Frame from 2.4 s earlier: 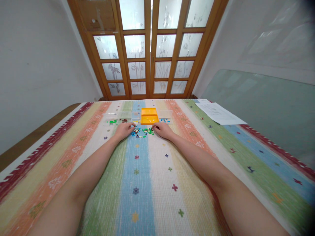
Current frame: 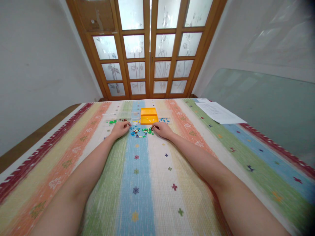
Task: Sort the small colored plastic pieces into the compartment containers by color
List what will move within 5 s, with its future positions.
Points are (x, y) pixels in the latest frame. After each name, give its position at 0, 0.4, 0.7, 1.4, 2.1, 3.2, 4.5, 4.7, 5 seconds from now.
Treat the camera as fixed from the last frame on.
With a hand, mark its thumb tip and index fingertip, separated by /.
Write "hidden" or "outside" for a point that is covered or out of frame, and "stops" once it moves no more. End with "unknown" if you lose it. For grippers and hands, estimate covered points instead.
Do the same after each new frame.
small blue plastic piece: hidden hidden hidden hidden (148, 128) (160, 119) hidden hidden hidden
left hand: (129, 127)/(131, 127) (130, 130)/(131, 129) (130, 129)/(131, 129) (141, 130)/(141, 130) (145, 130)/(145, 131) (130, 129)/(132, 128) (135, 130)/(135, 130) stops
right hand: (154, 128)/(152, 129) (154, 128)/(152, 129) (154, 128)/(152, 129) (151, 128)/(150, 128) (149, 130)/(148, 130) (161, 120)/(159, 120) (153, 131)/(149, 131) stops

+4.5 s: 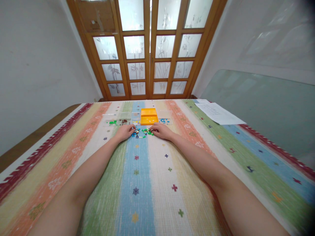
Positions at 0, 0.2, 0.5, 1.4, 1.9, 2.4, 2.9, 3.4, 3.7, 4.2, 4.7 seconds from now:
small blue plastic piece: hidden hidden hidden hidden hidden (150, 128) (163, 118) (167, 119) hidden hidden hidden
small green plastic piece: hidden hidden hidden hidden hidden hidden hidden (134, 129) (134, 129) (105, 119) (109, 122)
left hand: (135, 130)/(135, 131) (135, 130)/(135, 131) (135, 130)/(135, 131) (135, 130)/(135, 131) (135, 130)/(135, 131) (135, 129)/(135, 129) (135, 128)/(135, 129) (135, 130)/(135, 131) (135, 130)/(135, 131) (107, 121)/(106, 120) (108, 122)/(107, 120)
right hand: (153, 132)/(149, 131) (151, 132)/(148, 131) (151, 132)/(149, 132) (152, 131)/(150, 131) (153, 131)/(151, 131) (152, 130)/(151, 131) (165, 118)/(164, 119) (168, 120)/(167, 119) (163, 122)/(164, 122) stops

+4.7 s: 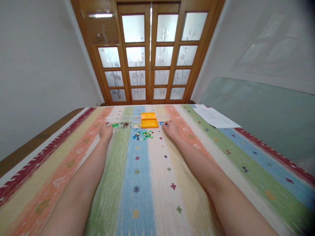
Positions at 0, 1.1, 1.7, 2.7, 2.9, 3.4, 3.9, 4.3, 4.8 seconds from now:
small blue plastic piece: hidden hidden (151, 132) (158, 124) (163, 121) (165, 122) hidden hidden hidden
left hand: (111, 125)/(109, 123) (138, 132)/(140, 130) (139, 134)/(142, 133) (147, 140)/(150, 135) (150, 143)/(153, 137) (149, 142)/(151, 136) (148, 140)/(149, 133) (148, 141)/(150, 134) (147, 139)/(147, 132)
right hand: (164, 125)/(165, 126) (151, 133)/(149, 133) (152, 133)/(151, 134) (158, 126)/(157, 126) (164, 122)/(162, 123) (166, 122)/(164, 122) (154, 131)/(153, 130) (153, 133)/(151, 132) (153, 133)/(153, 132)

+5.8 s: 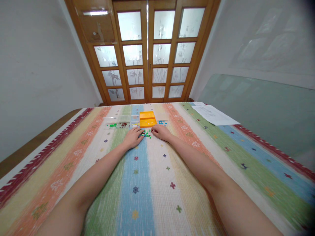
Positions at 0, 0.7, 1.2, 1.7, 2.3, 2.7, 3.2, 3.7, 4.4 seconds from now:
small blue plastic piece: hidden hidden hidden hidden hidden (150, 132) (151, 130) (165, 120) (161, 121)
right hand: (153, 132)/(152, 132) (152, 132)/(152, 132) (152, 132)/(150, 133) (149, 135)/(147, 135) (150, 135)/(147, 136) (153, 134)/(150, 134) (152, 131)/(151, 132) (165, 119)/(165, 121) (161, 122)/(160, 123)

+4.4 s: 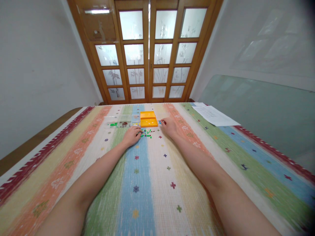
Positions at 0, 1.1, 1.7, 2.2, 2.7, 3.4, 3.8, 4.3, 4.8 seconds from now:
small green plastic piece: hidden hidden hidden hidden (137, 130) (115, 122) (106, 123) hidden hidden
left hand: (141, 133)/(143, 133) (138, 132)/(141, 131) (140, 133)/(141, 132) (139, 133)/(140, 134) (138, 131)/(139, 131) (115, 122)/(115, 122) (107, 123)/(107, 123) (108, 123)/(109, 122) (131, 132)/(132, 133)
right hand: (162, 122)/(160, 123) (152, 132)/(151, 132) stops

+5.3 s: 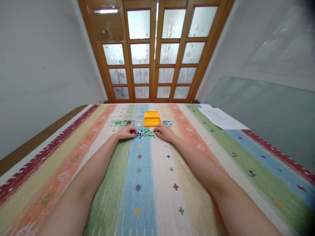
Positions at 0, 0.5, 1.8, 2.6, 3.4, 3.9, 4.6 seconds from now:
small brown plastic piece: hidden (136, 133) (138, 130) (125, 122) (123, 122) hidden hidden
left hand: (136, 137)/(137, 136) (136, 136)/(138, 135) (138, 133)/(139, 133) (127, 123)/(126, 122) stops
right hand: (155, 132)/(154, 133) (156, 132)/(155, 133) (155, 132)/(154, 133) (156, 132)/(154, 133) (156, 131)/(155, 132) (153, 133)/(149, 131) (152, 133)/(148, 131)

